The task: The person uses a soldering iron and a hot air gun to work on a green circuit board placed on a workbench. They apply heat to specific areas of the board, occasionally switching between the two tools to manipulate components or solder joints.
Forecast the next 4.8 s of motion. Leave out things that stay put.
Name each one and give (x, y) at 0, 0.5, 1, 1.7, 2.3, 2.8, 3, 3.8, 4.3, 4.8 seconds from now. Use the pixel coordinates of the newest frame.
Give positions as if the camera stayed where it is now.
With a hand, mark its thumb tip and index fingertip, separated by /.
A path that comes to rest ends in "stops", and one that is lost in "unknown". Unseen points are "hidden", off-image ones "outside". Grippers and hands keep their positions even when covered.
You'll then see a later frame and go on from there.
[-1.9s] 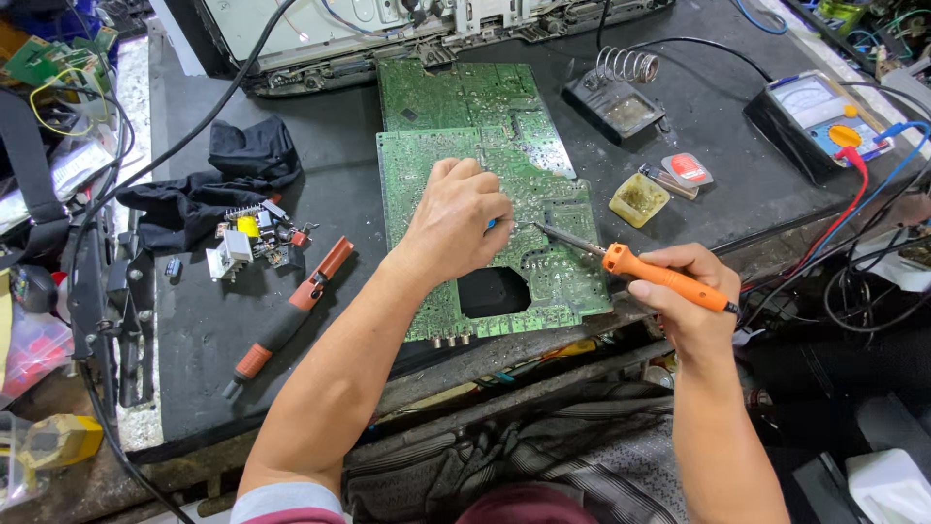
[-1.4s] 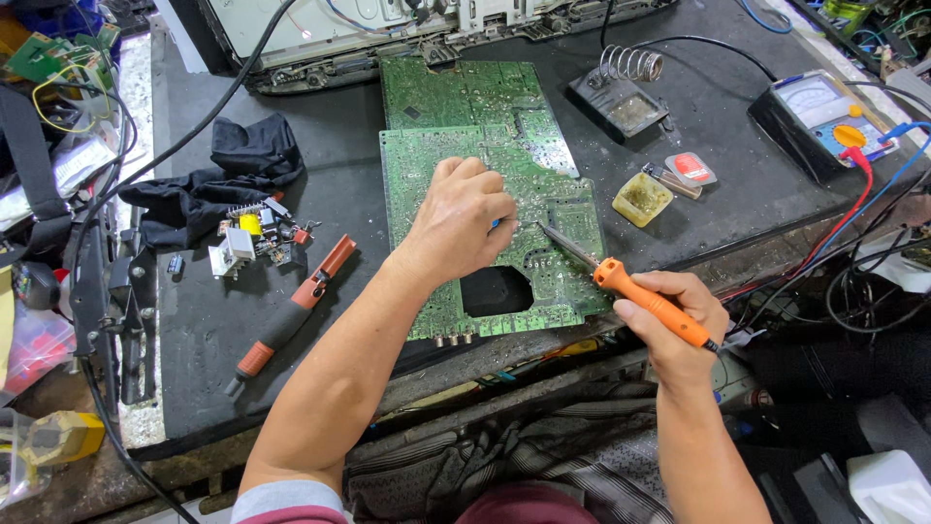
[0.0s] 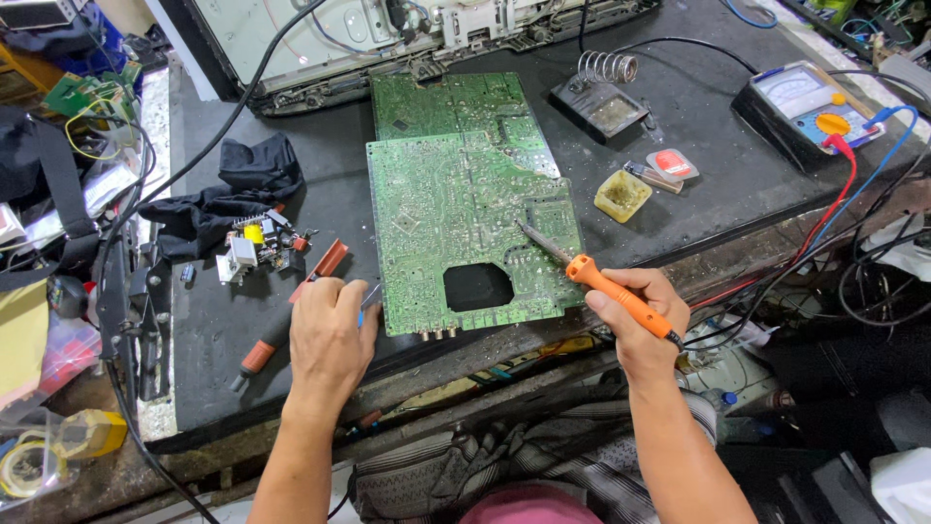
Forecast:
red and black desoldering pump: (291, 311) (296, 303) (257, 289) (454, 208) (463, 193) (472, 159) (483, 154) (482, 149) (485, 157) (490, 158)
left hand: (371, 306)/(362, 288) (320, 304)/(295, 291) (280, 300)/(255, 294) (446, 203)/(446, 169) (458, 190)/(464, 162) (479, 151)/(476, 135) (493, 145)/(489, 129) (490, 142)/(484, 119) (492, 150)/(490, 124) (497, 155)/(495, 130)

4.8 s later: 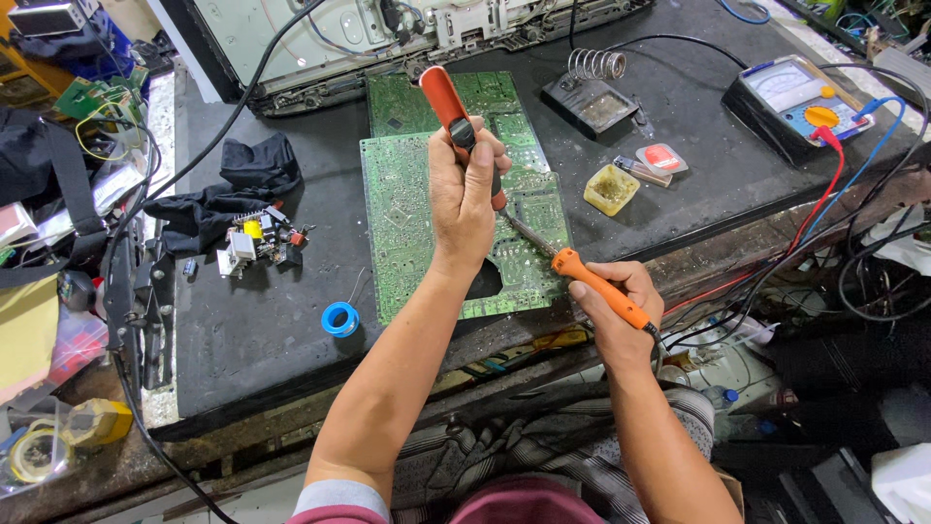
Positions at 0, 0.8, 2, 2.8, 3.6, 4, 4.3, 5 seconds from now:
orange soldering iron: (583, 275) (704, 214) (601, 264) (595, 265) (585, 268) (614, 282) (594, 269) (580, 260)
red and black desoldering pump: (468, 150) (421, 280) (444, 281) (426, 197) (466, 142) (494, 159) (418, 269) (328, 296)
left hand: (482, 149)/(481, 125) (340, 275)/(451, 306) (454, 270)/(464, 257) (441, 197)/(441, 171) (482, 140)/(480, 116) (520, 180)/(519, 148) (341, 272)/(447, 289) (355, 271)/(339, 239)
right hand: (580, 280)/(600, 269) (699, 203)/(704, 205) (599, 268)/(613, 257) (594, 271)/(606, 257) (580, 271)/(597, 256) (610, 290)/(633, 277) (593, 272)/(611, 258) (579, 266)/(597, 252)

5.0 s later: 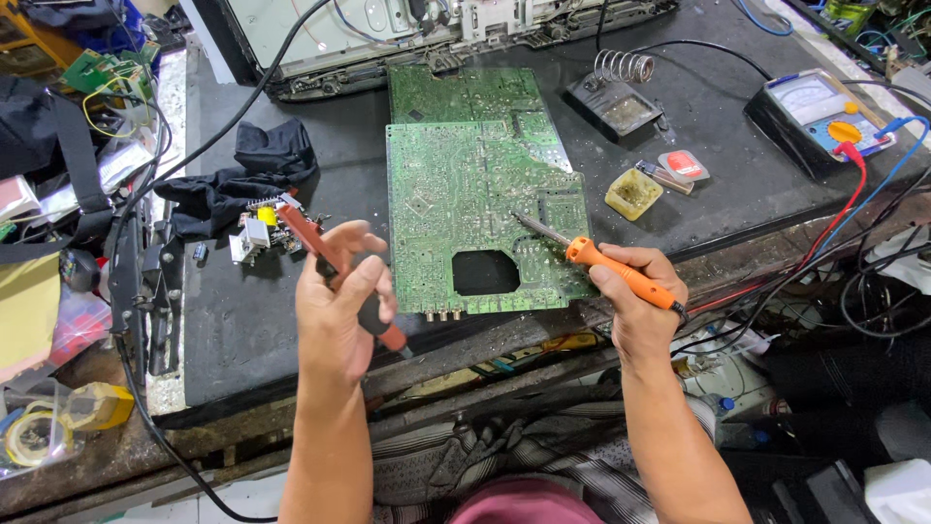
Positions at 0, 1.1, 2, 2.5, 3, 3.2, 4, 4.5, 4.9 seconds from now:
orange soldering iron: (599, 262) (599, 272) (597, 270) (597, 267) (587, 278) (581, 285) (592, 268) (597, 258) (587, 276)
red and black desoldering pump: (349, 287) (371, 306) (381, 298) (382, 297) (360, 287) (348, 264) (463, 136) (462, 138) (486, 141)
left hand: (378, 262)/(362, 228) (405, 298)/(380, 251) (405, 303)/(393, 249) (410, 304)/(394, 245) (389, 297)/(367, 252) (376, 260)/(378, 241) (479, 126)/(477, 116) (479, 133)/(476, 117) (510, 145)/(499, 121)
right hand: (598, 267)/(616, 255) (601, 282)/(617, 268) (595, 278)/(611, 263) (595, 271)/(611, 256) (576, 289)/(599, 270) (565, 294)/(589, 279) (585, 279)/(603, 261) (593, 270)/(607, 248) (574, 287)/(592, 264)

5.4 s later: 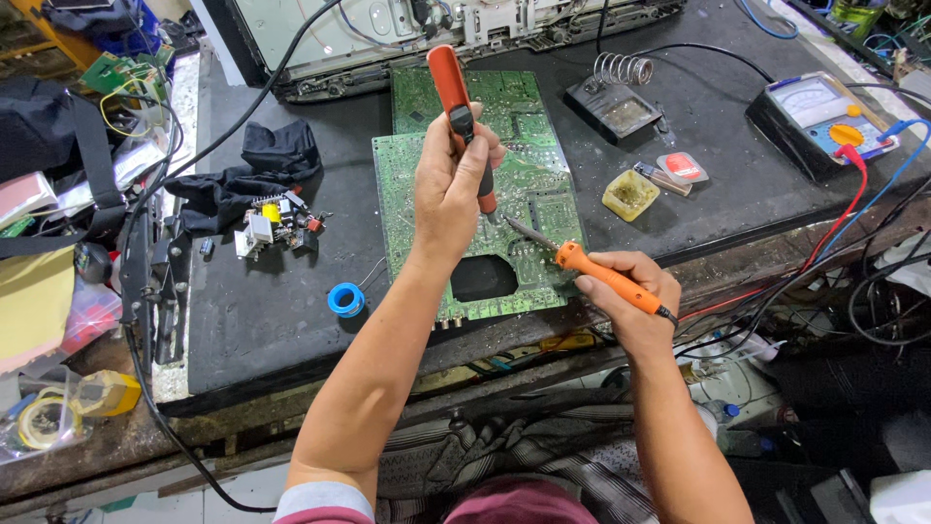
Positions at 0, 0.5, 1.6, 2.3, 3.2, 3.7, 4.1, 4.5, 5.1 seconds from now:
red and black desoldering pump: (467, 138) (472, 138) (407, 267) (306, 284) (433, 238) (438, 235) (441, 235) (368, 245) (293, 241)
blue solder wire spool: (346, 300) (346, 300) (346, 300) (349, 301) hidden hidden hidden hidden (324, 272)
left hand: (479, 137)/(476, 109) (485, 139)/(484, 113) (326, 260)/(436, 285) (348, 299)/(324, 265) (451, 246)/(457, 221) (455, 240)/(463, 215) (458, 242)/(466, 218) (392, 241)/(391, 218) (326, 240)/(292, 216)

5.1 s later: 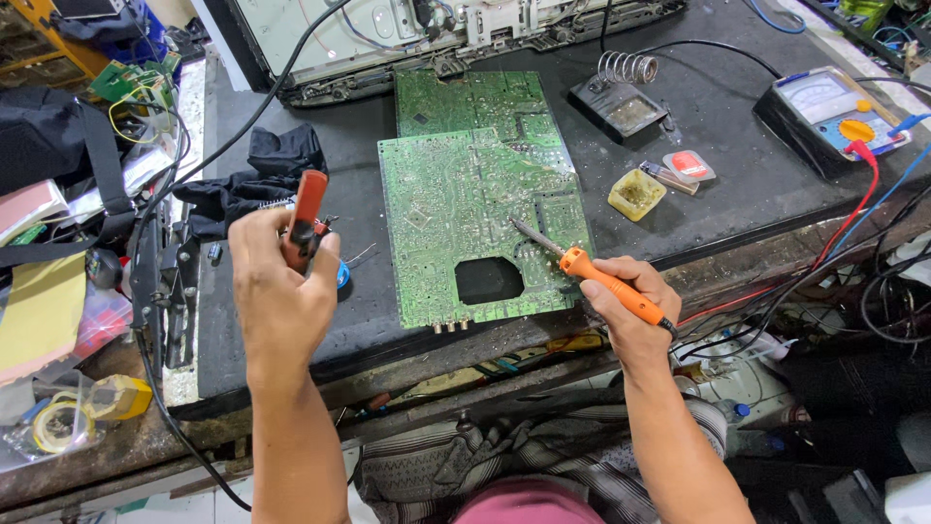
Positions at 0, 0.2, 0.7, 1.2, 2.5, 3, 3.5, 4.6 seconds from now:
orange soldering iron: (592, 274) (593, 273) (589, 274) (589, 275) (614, 277) (594, 269) (593, 272) (578, 285)
red and black desoldering pump: (300, 242) (346, 188) (477, 140) (463, 140) (498, 172) (422, 250) (436, 174) (474, 153)
left hand: (333, 241)/(298, 217) (386, 194)/(382, 177) (498, 138)/(496, 122) (477, 133)/(471, 117) (530, 198)/(526, 165) (388, 217)/(443, 237) (458, 168)/(457, 147) (498, 147)/(496, 126)
right hand: (583, 281)/(601, 266) (586, 281)/(602, 266) (582, 282)/(600, 266) (580, 282)/(598, 268) (608, 284)/(631, 266) (597, 276)/(611, 263) (596, 278)/(611, 263) (565, 294)/(585, 277)

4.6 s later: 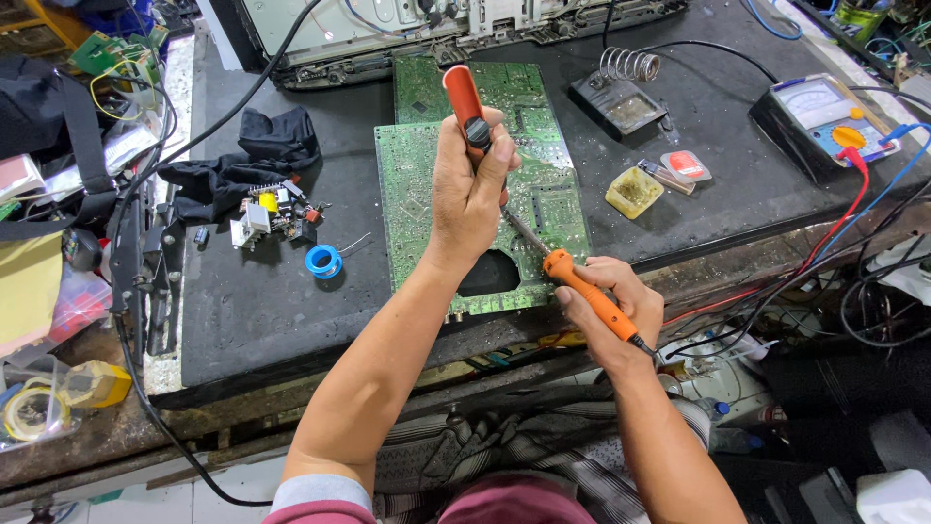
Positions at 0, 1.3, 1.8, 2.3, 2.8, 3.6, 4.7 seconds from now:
orange soldering iron: (576, 282) (586, 273) (578, 282) (571, 289) (586, 283) (573, 284) (607, 278)
red and black desoldering pump: (479, 144) (387, 109) (354, 135) (343, 135) (354, 142) stops
left hand: (503, 140)/(502, 118) (407, 94)/(405, 82) (330, 91)/(347, 95) (310, 99)/(330, 91) (320, 103)/(340, 99) (327, 100)/(348, 102) (328, 100)/(347, 102)
right hand: (563, 291)/(584, 274) (585, 277)/(596, 264) (572, 292)/(589, 274) (559, 301)/(580, 283) (576, 296)/(596, 279) (564, 296)/(583, 278) (602, 292)/(624, 273)

